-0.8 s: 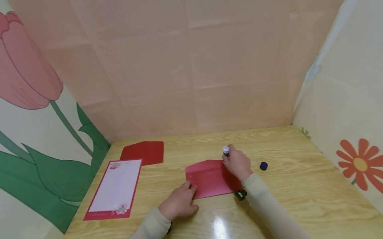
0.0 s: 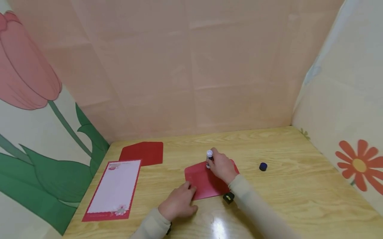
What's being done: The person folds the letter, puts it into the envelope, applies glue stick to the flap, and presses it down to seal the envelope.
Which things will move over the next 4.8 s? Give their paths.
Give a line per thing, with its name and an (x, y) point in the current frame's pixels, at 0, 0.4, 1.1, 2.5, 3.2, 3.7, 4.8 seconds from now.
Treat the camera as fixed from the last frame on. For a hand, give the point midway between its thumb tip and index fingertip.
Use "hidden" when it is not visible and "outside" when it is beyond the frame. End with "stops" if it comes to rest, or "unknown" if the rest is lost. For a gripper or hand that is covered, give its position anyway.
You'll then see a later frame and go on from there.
blue and white glue stick: (209, 159) (226, 156) (235, 152) (233, 159) (228, 161) (209, 175) (202, 179)
left hand: (204, 198) (203, 198) (199, 197) (199, 197) (201, 191) (217, 180) (212, 185)
right hand: (215, 158) (233, 155) (242, 153) (236, 156) (232, 160) (213, 174) (251, 159)

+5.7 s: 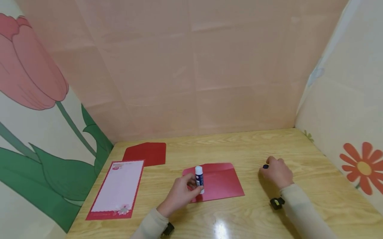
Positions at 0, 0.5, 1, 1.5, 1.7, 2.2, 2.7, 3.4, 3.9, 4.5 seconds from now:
blue and white glue stick: (200, 180) (200, 180) (201, 180) (204, 181) (206, 182) (208, 183) (209, 182) (211, 181) (210, 176) (248, 164)
dark blue glue stick cap: (266, 167) (265, 166) (260, 165) (227, 167) (217, 167) (213, 171) (213, 170) (214, 169) (210, 162) (246, 154)
left hand: (209, 186) (209, 186) (210, 185) (213, 186) (215, 186) (217, 187) (219, 186) (221, 184) (221, 180) (205, 184)
right hand: (273, 167) (273, 169) (265, 167) (234, 168) (225, 169) (219, 172) (218, 171) (220, 170) (217, 167) (252, 154)

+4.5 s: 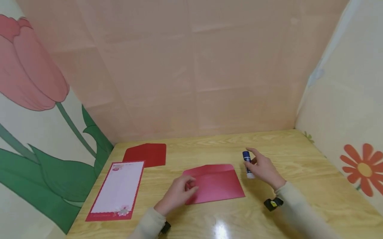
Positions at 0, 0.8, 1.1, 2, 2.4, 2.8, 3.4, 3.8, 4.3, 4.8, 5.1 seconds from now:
blue and white glue stick: (248, 165) (270, 169) (269, 169) stops
dark blue glue stick cap: (246, 155) (267, 160) (266, 160) stops
left hand: (205, 185) (192, 185) (192, 179) (197, 177) (199, 181) (199, 186) (206, 192) (202, 194) (212, 194) (207, 193) (212, 195)
right hand: (252, 155) (277, 161) unknown

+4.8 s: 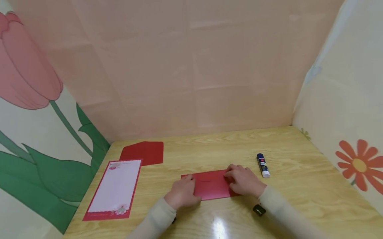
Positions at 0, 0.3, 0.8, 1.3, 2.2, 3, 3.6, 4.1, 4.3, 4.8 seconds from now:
left hand: (205, 191) (210, 192) (205, 193) (205, 187) (206, 193) (199, 180) (205, 181) (196, 182) (195, 183) (198, 182)
right hand: (233, 181) (229, 183) (229, 182) (231, 176) (225, 179) (224, 179) (221, 180) (234, 178) (237, 178) (234, 178)

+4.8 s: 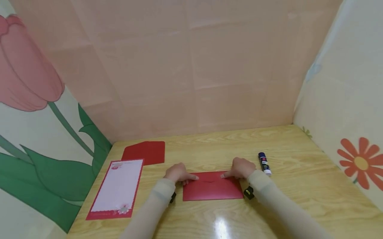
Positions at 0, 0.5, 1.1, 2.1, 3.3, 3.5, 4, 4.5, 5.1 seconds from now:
left hand: (199, 182) (198, 181) (202, 178) (209, 177) (210, 180) (208, 180) (206, 180) (206, 177) (202, 172)
right hand: (235, 177) (238, 175) (234, 173) (227, 173) (223, 178) (223, 178) (227, 176) (224, 174) (226, 171)

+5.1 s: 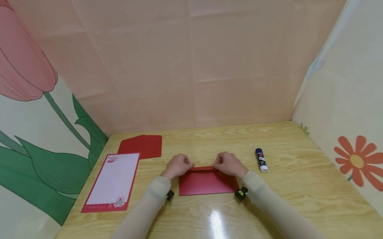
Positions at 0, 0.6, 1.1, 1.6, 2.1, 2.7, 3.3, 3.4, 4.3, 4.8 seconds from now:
red envelope: (208, 181) (207, 193) (208, 187) (209, 189) (207, 177) (203, 175) (203, 176) (204, 177) (207, 170) (205, 162)
left hand: (199, 167) (202, 174) (200, 178) (199, 179) (200, 168) (204, 171) (204, 170) (204, 170) (198, 166) (193, 152)
right hand: (223, 166) (218, 176) (219, 174) (220, 174) (223, 162) (220, 159) (222, 156) (221, 156) (229, 151) (232, 147)

